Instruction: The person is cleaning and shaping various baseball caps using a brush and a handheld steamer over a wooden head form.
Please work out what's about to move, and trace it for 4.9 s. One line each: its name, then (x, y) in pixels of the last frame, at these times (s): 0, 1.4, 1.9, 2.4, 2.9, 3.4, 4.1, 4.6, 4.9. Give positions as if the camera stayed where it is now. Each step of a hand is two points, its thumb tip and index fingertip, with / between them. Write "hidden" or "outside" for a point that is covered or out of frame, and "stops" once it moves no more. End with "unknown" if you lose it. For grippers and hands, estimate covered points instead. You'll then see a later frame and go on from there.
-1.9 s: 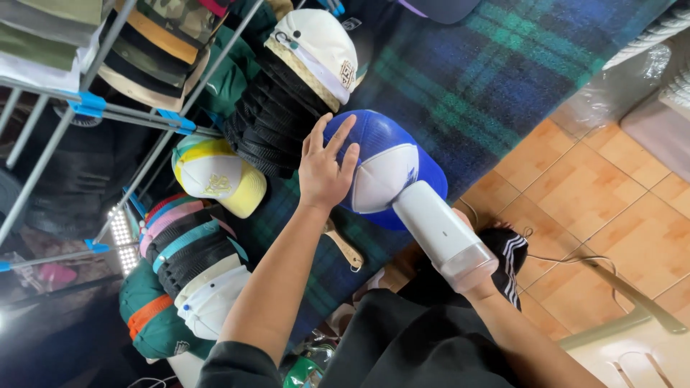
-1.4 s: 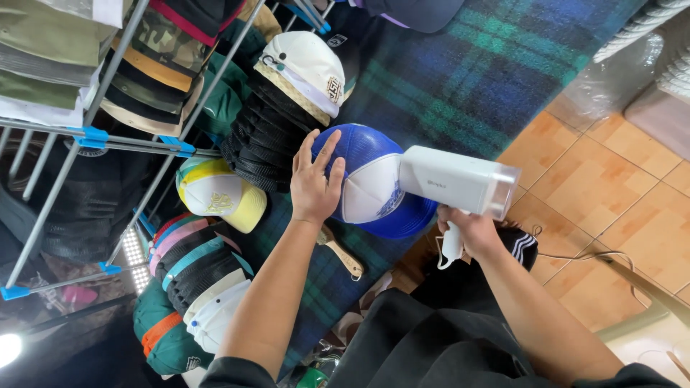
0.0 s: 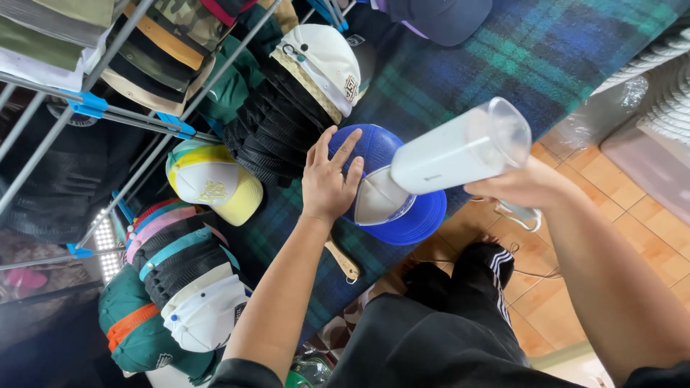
white handheld steamer: (461, 151) (477, 196) (385, 274) (455, 259) (469, 148) (419, 90) (429, 93) stops
wooden brush: (340, 257) (340, 257) (340, 257) (340, 257) (340, 257) (340, 257) (340, 257) (340, 257) (318, 236)
left hand: (357, 160)/(358, 132) (360, 160)/(357, 134) (358, 159)/(357, 132) (356, 161)/(354, 135) (343, 157)/(333, 133) (336, 152)/(320, 151) (331, 151)/(317, 149) (318, 188)/(321, 175) (339, 234)/(321, 233)
right hand: (464, 190)/(471, 191) (459, 221)/(472, 221) (407, 284)/(403, 250) (454, 281)/(458, 249) (470, 178)/(478, 187) (437, 120)/(455, 124) (436, 118)/(440, 115) (433, 122)/(443, 120) (463, 129)/(460, 118)

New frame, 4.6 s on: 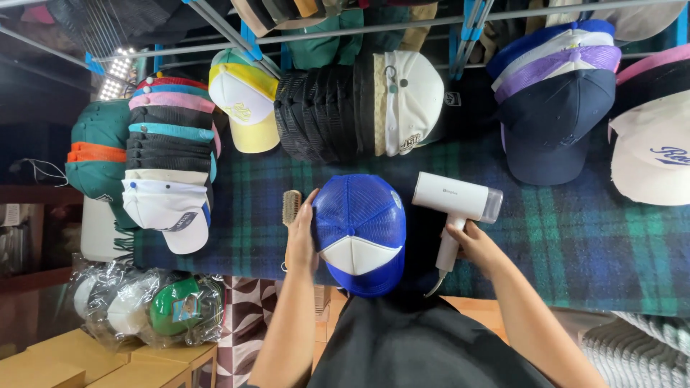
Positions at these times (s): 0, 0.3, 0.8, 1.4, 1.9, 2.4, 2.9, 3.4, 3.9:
wooden brush: (291, 213) (295, 210) (310, 199) (329, 197) (334, 190) (333, 206) (385, 242) (410, 177) (406, 243)
left hand: (313, 205)/(326, 190) (306, 228)/(294, 215) (290, 230)/(285, 210) (288, 234)/(284, 207) (295, 220)/(302, 198) (290, 251)/(294, 218) (364, 271)/(385, 258) (415, 217)/(410, 215) (380, 267)/(380, 260)
right hand: (444, 221)/(455, 218) (456, 253)/(464, 237) (346, 211)/(348, 182) (348, 208)/(346, 182) (356, 206)/(359, 182) (410, 251)/(414, 235) (372, 267)/(382, 255) (380, 275)/(386, 259) (389, 280)/(390, 267)

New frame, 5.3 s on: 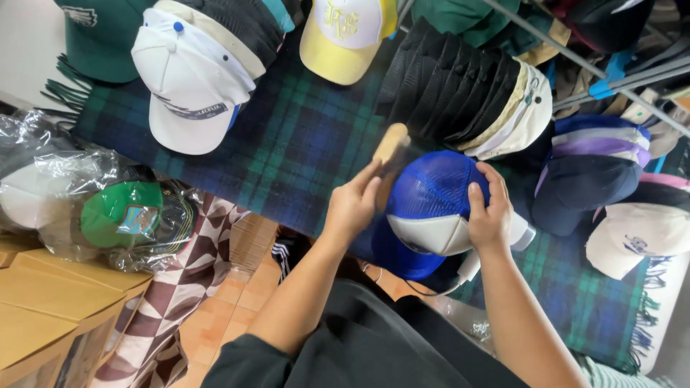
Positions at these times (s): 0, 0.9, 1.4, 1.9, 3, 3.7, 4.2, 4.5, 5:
blue and white mesh cap: (431, 212) (431, 212) (431, 212) (431, 212) (431, 212) (431, 212) (431, 212) (435, 214) (464, 222)
wooden brush: (387, 153) (387, 262) (428, 199) (660, 220) (517, 335) (370, 184) (433, 189) stops
left hand: (377, 181)/(379, 158) (344, 268)/(363, 255) (354, 215)/(355, 191) (475, 175)/(488, 155) (404, 307)/(411, 295) (343, 205)/(332, 199) (384, 194)/(381, 166) (402, 204)/(403, 170) (423, 213)/(425, 162)
right hand: (476, 184)/(480, 166) (474, 186)/(480, 167) (468, 238)/(468, 220) (407, 267)/(405, 260) (426, 274)/(421, 266) (439, 249)/(436, 244) (448, 246)/(456, 231) (463, 240)/(479, 209) (503, 240)/(520, 205)

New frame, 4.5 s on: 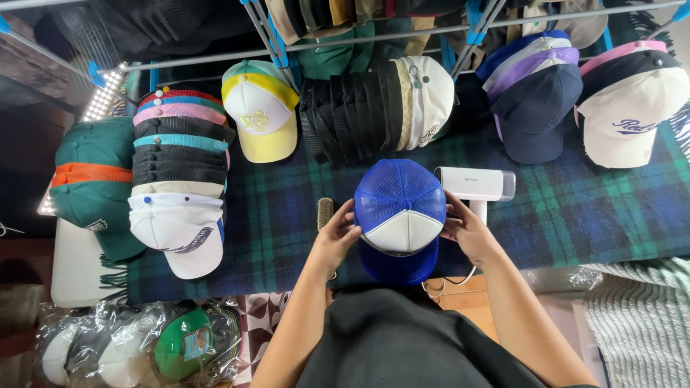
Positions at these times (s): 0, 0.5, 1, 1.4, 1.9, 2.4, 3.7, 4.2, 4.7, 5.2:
blue and white mesh cap: (400, 219) (414, 217) (434, 282) (409, 259) (410, 259) (401, 245) (405, 240) (402, 248) (435, 279) (442, 287)
left hand: (364, 228)/(352, 200) (371, 231)/(354, 190) (386, 287)/(382, 276) (368, 251)/(366, 249) (357, 246)/(355, 243) (352, 223)/(354, 223) (383, 205)/(352, 198) (346, 207)/(356, 203) (350, 233)/(358, 220) (389, 275)/(403, 278)
right hand: (443, 225)/(441, 191) (461, 210)/(462, 172) (479, 258)/(478, 263) (452, 222)/(446, 222) (457, 225)/(454, 225) (445, 215)/(442, 214) (434, 197)/(434, 180) (448, 200)/(436, 209) (472, 215)/(462, 230) (485, 228)/(492, 241)

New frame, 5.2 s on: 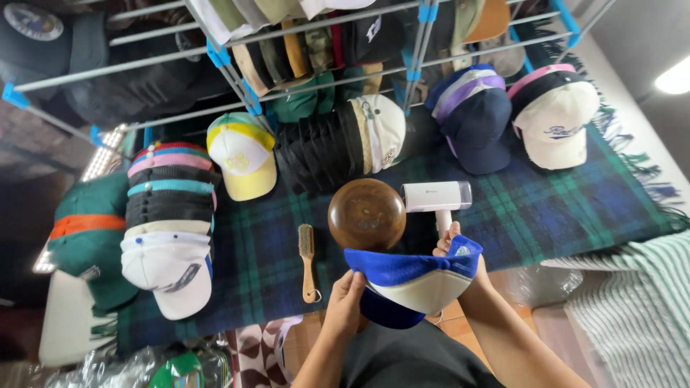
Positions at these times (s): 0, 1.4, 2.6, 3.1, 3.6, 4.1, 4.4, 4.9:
blue and white mesh cap: (413, 282) (416, 231) (472, 152) (492, 138) (483, 143) stops
left hand: (360, 273)/(376, 277) (368, 235)/(372, 229) (492, 144)/(459, 155) (485, 131)/(447, 137) (478, 130)/(441, 138) (461, 127)/(438, 136) (463, 124)/(435, 132) (408, 177)/(413, 171)
right hand: (448, 228)/(456, 238) (449, 280)/(447, 250) (497, 174)/(503, 168) (509, 117)/(519, 100) (500, 114)/(508, 109) (506, 115)/(508, 108) (510, 119)/(515, 107) (438, 182)/(428, 178)

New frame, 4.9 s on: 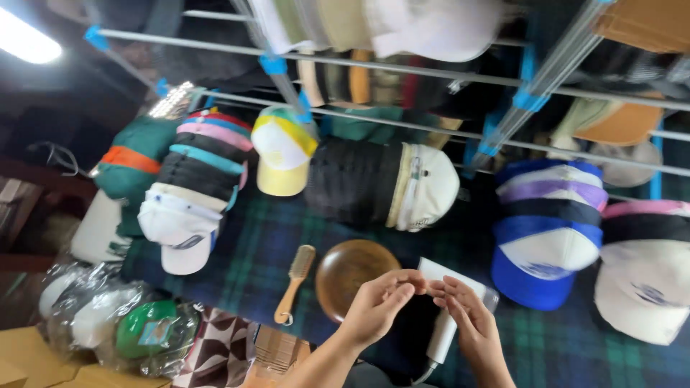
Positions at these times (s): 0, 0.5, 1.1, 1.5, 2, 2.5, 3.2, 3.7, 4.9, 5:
yellow and white mesh cap: (282, 153) (282, 153) (269, 161) (291, 278) (340, 288) (349, 297) (347, 295) (345, 289) stops
left hand: (411, 287)/(422, 279) (254, 204)/(261, 198) (251, 198)/(254, 196) (259, 233)/(266, 231) (279, 297)/(283, 288) (325, 340)/(315, 331) (355, 342)/(301, 296) (359, 336)/(308, 291) (311, 302)/(304, 270) (311, 306)/(305, 271)
right hand: (450, 298)/(445, 281) (292, 206)/(303, 202) (299, 194)/(299, 197) (335, 234)/(333, 232) (399, 247)/(400, 238) (373, 235)/(370, 231) (355, 246)/(356, 237) (357, 251)/(353, 239) (389, 272)/(391, 250) (388, 271)/(391, 250)

